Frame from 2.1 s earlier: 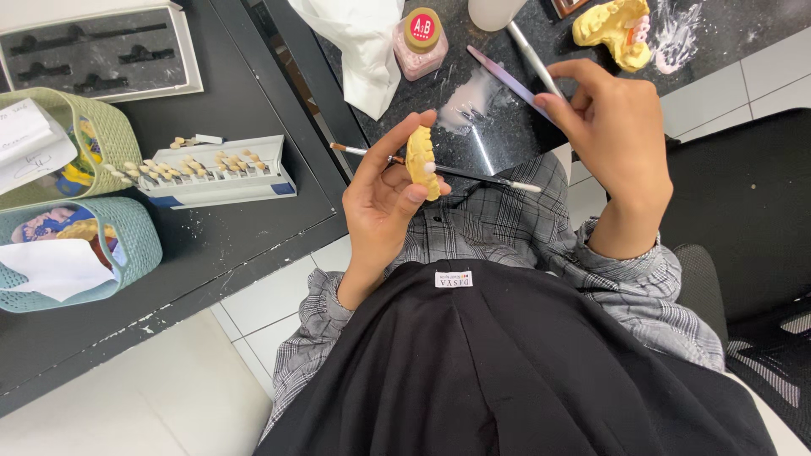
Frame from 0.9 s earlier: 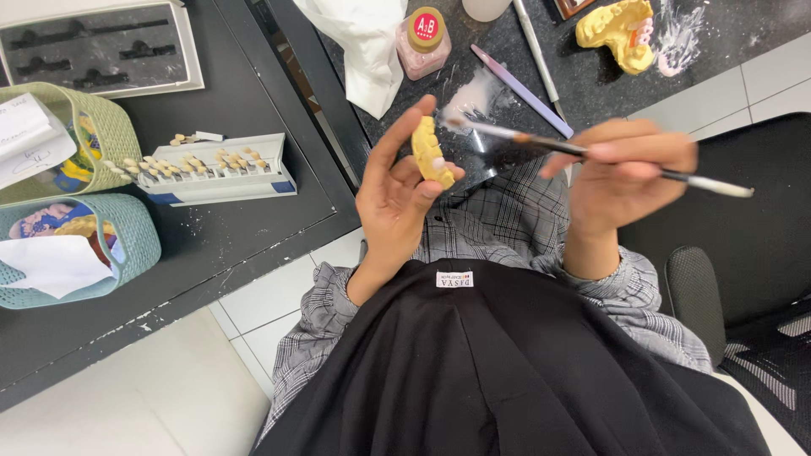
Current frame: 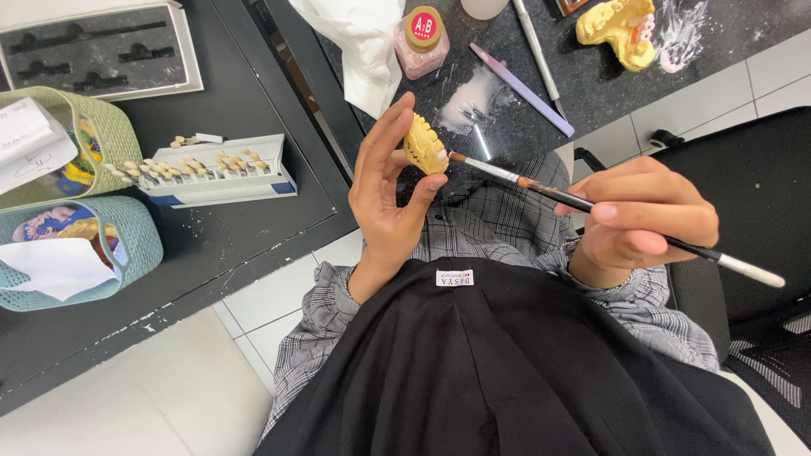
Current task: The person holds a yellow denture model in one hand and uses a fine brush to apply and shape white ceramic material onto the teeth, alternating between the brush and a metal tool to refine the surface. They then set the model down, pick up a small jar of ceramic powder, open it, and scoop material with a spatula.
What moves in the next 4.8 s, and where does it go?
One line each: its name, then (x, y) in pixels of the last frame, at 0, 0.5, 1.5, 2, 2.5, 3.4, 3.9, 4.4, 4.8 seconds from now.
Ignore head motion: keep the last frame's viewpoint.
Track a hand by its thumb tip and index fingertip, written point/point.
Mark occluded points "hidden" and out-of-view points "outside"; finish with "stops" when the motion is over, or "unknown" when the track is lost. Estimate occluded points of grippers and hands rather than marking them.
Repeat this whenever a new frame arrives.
yellow denture model with white tooth: (426, 146) (426, 149) (429, 158) (429, 159) (434, 159) (434, 167) (433, 169) (424, 153) (392, 143)
fine black brush with white end: (608, 217) (608, 220) (593, 240) (593, 245) (634, 224) (626, 212) (619, 239) (625, 231) (641, 167)
left hand: (446, 174)/(406, 118) (437, 173)/(410, 119) (422, 175)/(426, 123) (421, 176)/(426, 123) (428, 178)/(428, 125) (417, 182)/(437, 131) (413, 184)/(441, 138) (416, 176)/(417, 123) (416, 163)/(377, 108)
right hand: (634, 253)/(606, 203) (626, 260)/(601, 212) (610, 275)/(581, 225) (605, 278)/(579, 228) (678, 262)/(642, 211) (671, 239)/(638, 193) (647, 277)/(616, 221) (647, 260)/(613, 210) (697, 205)/(672, 153)

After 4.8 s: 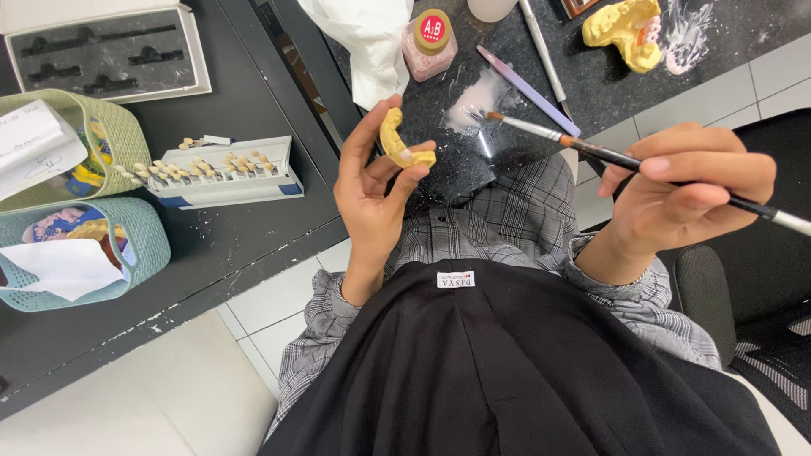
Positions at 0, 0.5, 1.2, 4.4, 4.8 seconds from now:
yellow denture model with white tooth: (398, 144) (400, 134) (394, 86) stops
fine black brush with white end: (646, 168) (644, 132) hidden hidden hidden
left hand: (422, 164)/(383, 109) (424, 152)/(382, 115) (426, 131)/(394, 77) unknown
right hand: (702, 205)/(676, 155) (702, 135)/(668, 127) outside unknown

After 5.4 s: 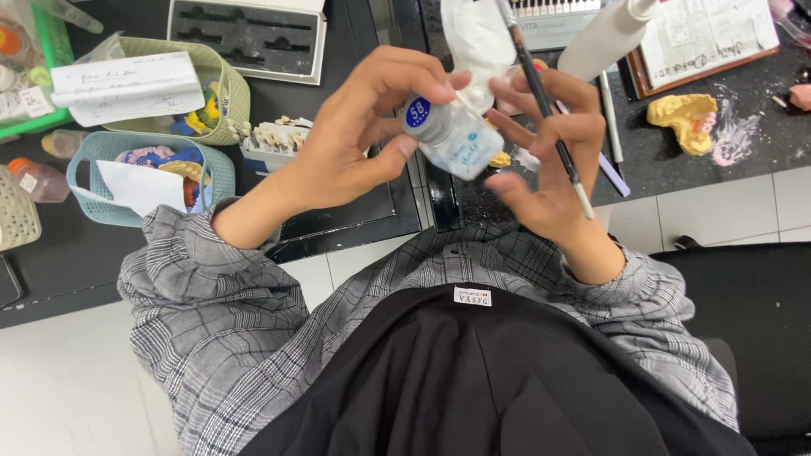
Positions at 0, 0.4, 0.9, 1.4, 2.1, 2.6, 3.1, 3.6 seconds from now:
fine black brush with white end: (542, 101) (566, 115) (490, 135) (397, 149) (390, 151) (386, 135) (411, 95) (419, 173)
powder jar with blue 58 lid: (452, 136) (482, 139) (474, 195) (384, 190) (370, 184) (365, 167) (361, 142) (363, 140)
left hand: (407, 138)/(431, 100) (449, 156)/(482, 100) (449, 188)/(480, 169) (369, 210)/(372, 169) (342, 201)/(329, 161) (363, 195)/(340, 131) (374, 171)/(350, 111) (383, 177)/(350, 110)
right hand: (499, 176)/(540, 128) (470, 178)/(551, 132) (449, 189)/(505, 163) (380, 203)/(414, 172) (371, 217)/(398, 175) (376, 195)/(399, 153) (406, 162)/(435, 121) (461, 203)/(431, 189)

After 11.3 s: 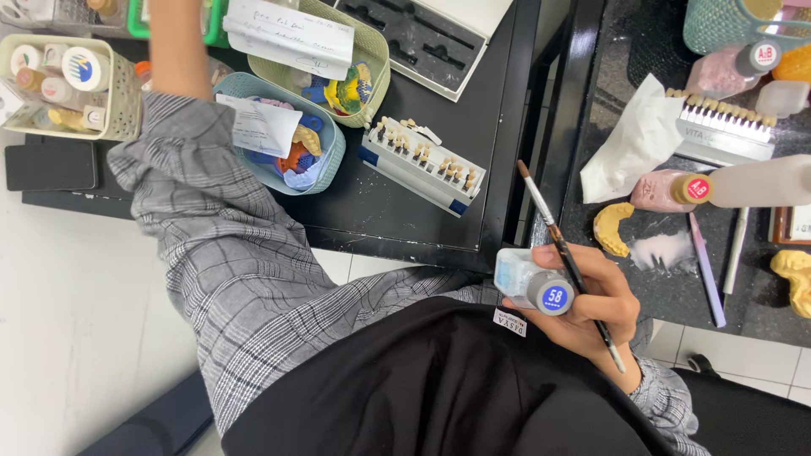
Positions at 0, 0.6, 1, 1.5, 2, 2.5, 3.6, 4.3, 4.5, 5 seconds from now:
fine black brush with white end: (572, 267) (568, 221) (574, 231) (564, 235) (610, 270) (613, 249) (569, 226) (618, 300) (638, 327) (672, 372)
powder jar with blue 58 lid: (528, 281) (529, 237) (530, 251) (519, 254) (533, 246) (535, 235) (525, 229) (575, 329) (588, 355) (612, 393)
right hand: (508, 300)/(577, 314) (509, 257)/(568, 258) (506, 270)/(579, 261) (504, 277)/(566, 263) (623, 378)/(596, 316) (588, 315)/(587, 290) (518, 261)/(565, 270) (592, 363)/(614, 342) (612, 396)/(630, 371) (650, 441)/(650, 420)

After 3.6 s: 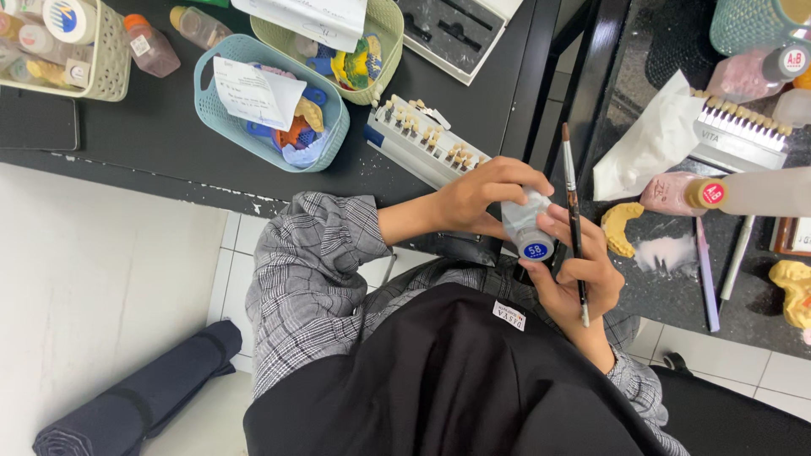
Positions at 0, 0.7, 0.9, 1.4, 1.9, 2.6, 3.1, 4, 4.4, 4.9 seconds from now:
fine black brush with white end: (574, 224) (617, 301) (634, 329) (663, 375) (705, 390) outside outside (704, 291) (728, 292) (783, 353)
lilac plastic spatula: (707, 272) (707, 272) (707, 272) (707, 272) (707, 272) (707, 272) (707, 272) (679, 301) (697, 304) (729, 327)
powder jar with blue 58 lid: (528, 224) (570, 327) (580, 353) (601, 391) (612, 405) (528, 309) (494, 270) (486, 262) (503, 190) (550, 169)
left hand: (525, 239)/(523, 198) (554, 347)/(566, 290) (558, 373)/(572, 316) (579, 396)/(615, 358) (578, 401)/(638, 383) (534, 333)/(530, 275) (523, 286)/(491, 228) (524, 268)/(506, 241) (544, 197)/(528, 157) (582, 185)/(572, 146)
right hand: (519, 255)/(566, 268) (588, 362)/(609, 342) (604, 395)/(622, 371) (637, 440)/(636, 420) (686, 435)/(685, 422) outside outside (648, 298)/(671, 307) (671, 296)/(692, 311) (705, 329)/(739, 368)

